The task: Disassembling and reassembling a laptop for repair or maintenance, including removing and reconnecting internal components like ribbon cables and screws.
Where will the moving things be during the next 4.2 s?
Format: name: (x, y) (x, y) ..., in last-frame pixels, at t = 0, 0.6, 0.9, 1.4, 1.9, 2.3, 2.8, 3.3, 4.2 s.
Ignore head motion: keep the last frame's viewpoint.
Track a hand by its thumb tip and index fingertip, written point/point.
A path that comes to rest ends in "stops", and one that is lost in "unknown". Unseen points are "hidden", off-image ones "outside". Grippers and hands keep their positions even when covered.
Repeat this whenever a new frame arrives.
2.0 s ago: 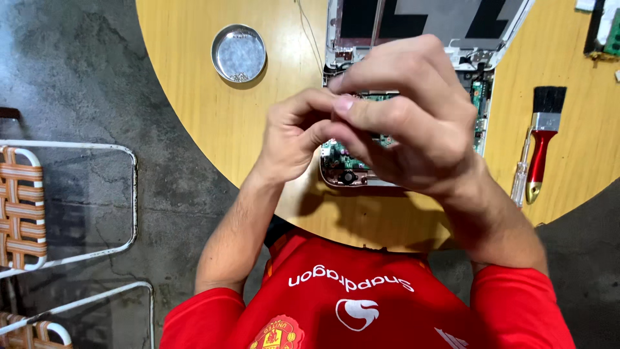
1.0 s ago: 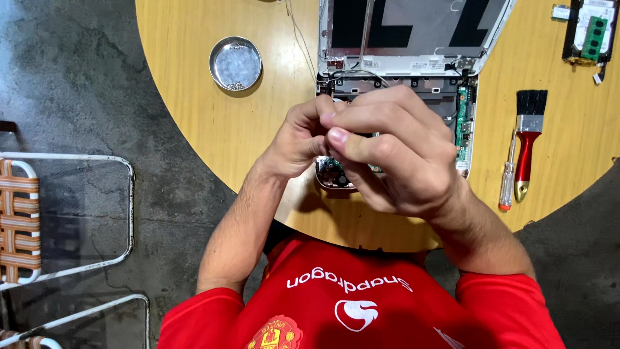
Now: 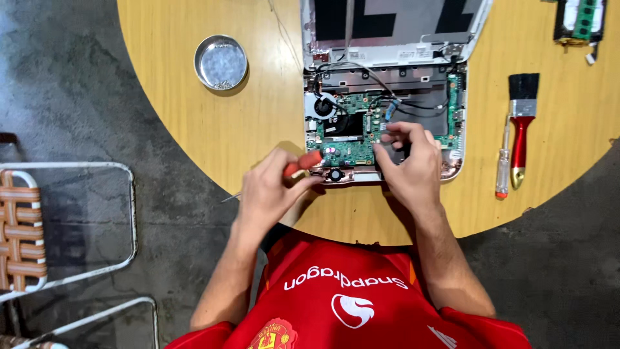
right hand: (376, 148)/(389, 130) (377, 148)/(388, 139) (376, 145)/(391, 138) (377, 141)/(386, 136) (374, 149)/(383, 141) stops

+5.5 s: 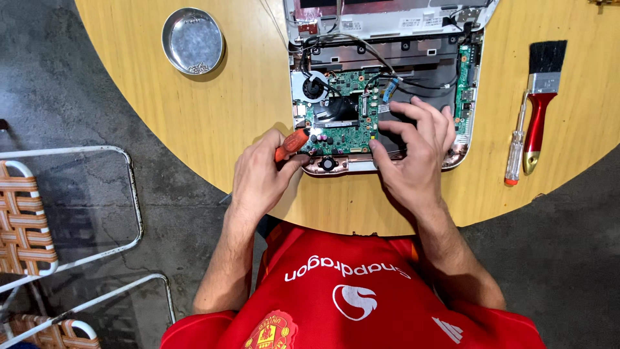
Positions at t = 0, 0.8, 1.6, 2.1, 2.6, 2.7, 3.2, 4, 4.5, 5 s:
orange-handled screwdriver: (284, 151) (284, 151) (283, 147) (284, 146) (283, 146) (284, 147) (333, 190) (615, 81) (566, 62) (559, 42)
left hand: (305, 162)/(284, 157) (306, 160)/(283, 157) (301, 155)/(283, 154) (300, 156)/(283, 154) (300, 155)/(282, 152) (300, 156)/(283, 153) (329, 198)/(325, 189) outside outside outside
right hand: (370, 140)/(379, 128) (371, 140)/(379, 128) (369, 137)/(379, 125) (370, 140)/(378, 125) (367, 142)/(378, 127) (367, 142)/(378, 127) (340, 213)/(343, 181) (601, 87)/(602, 82) (558, 72)/(568, 63) (556, 47)/(569, 38)

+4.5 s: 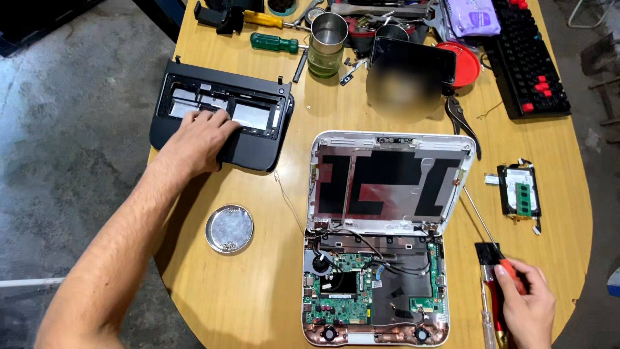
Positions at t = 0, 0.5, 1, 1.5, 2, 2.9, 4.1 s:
orange-handled screwdriver: (504, 262) (493, 249) (498, 244) stops
black laptop palm rest cover: (223, 114) (215, 141) outside (387, 322) (377, 332) (379, 295) (374, 286)
left hand: (212, 168)/(236, 124) (230, 222)/(247, 154) outside (304, 340)/(294, 323) (300, 344)/(290, 322) (301, 301)/(296, 281) (301, 290)/(295, 278)
right hand: (501, 269)/(505, 261) (494, 254)/(500, 248) outside/(451, 336) (442, 330)/(463, 304) (437, 340)/(458, 312) (437, 301)/(459, 277) (433, 289)/(446, 266)

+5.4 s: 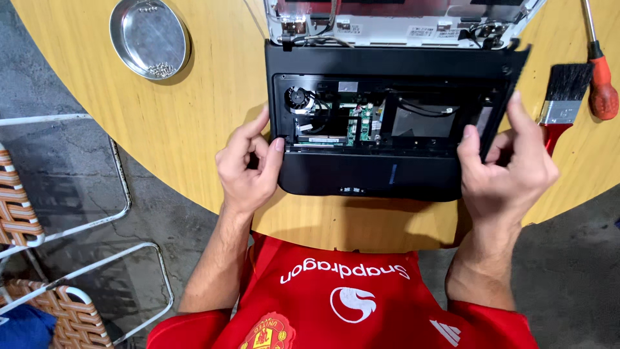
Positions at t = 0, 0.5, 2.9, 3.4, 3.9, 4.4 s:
black laptop palm rest cover: (386, 122) (379, 193) hidden hidden hidden hidden
left hand: (279, 139)/(265, 111) (271, 198)/(262, 175) unknown
right hand: (474, 127)/(518, 96) (463, 180)/(499, 166) (450, 180)/(456, 174) (349, 198)/(371, 165) (348, 195)/(372, 166) (564, 137)/(583, 122)

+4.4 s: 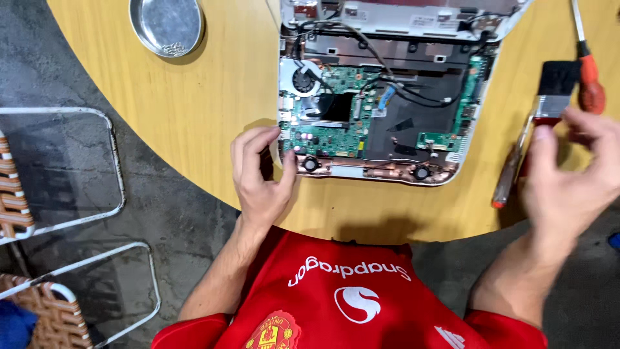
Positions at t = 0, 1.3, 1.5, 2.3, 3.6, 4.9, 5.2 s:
orange-handled screwdriver: (586, 60) (357, 181) (316, 180) (267, 187) (293, 191) (434, 65) (428, 96)
left hand: (288, 148)/(275, 131) (291, 162)/(272, 138) (291, 161)/(274, 139) (277, 154)/(274, 140) (302, 157)/(287, 147) (290, 154)/(285, 138) (288, 135)/(287, 121)
right hand: (545, 129)/(561, 113) (393, 187)/(476, 131) (356, 178)/(436, 178) (312, 174)/(356, 189) (270, 174)/(267, 157) (386, 101)/(377, 87) (378, 117)/(372, 106)

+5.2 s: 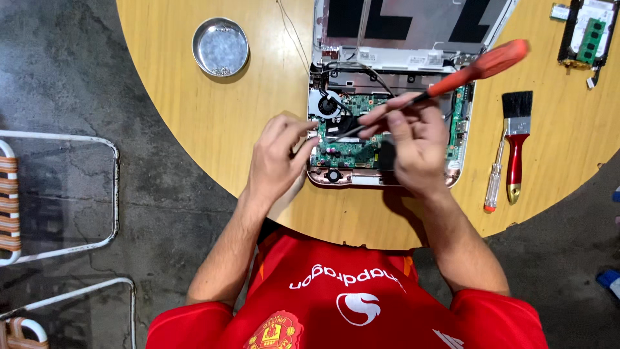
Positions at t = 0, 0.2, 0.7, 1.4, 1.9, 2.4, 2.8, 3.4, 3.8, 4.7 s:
orange-handled screwdriver: (436, 90) (401, 97) (405, 101) (441, 99) (487, 122) (505, 138) (516, 148) (519, 156) (522, 164) (503, 164)
left hand: (316, 136)/(317, 124) (308, 137)/(311, 126) (307, 138)/(310, 127) (326, 153)/(322, 137) (361, 163)/(362, 156) (366, 162)/(365, 154) (367, 162)/(371, 157) (369, 170)/(371, 168) (376, 174)/(377, 170) (365, 185)/(365, 163)
right hand: (396, 112)/(390, 104) (366, 117)/(362, 110) (369, 116)/(364, 111) (401, 118)/(397, 111) (454, 136)/(454, 128) (464, 147)/(467, 139) (473, 154)/(474, 148) (474, 162)/(476, 158) (410, 169)/(401, 171) (408, 162)/(406, 157)

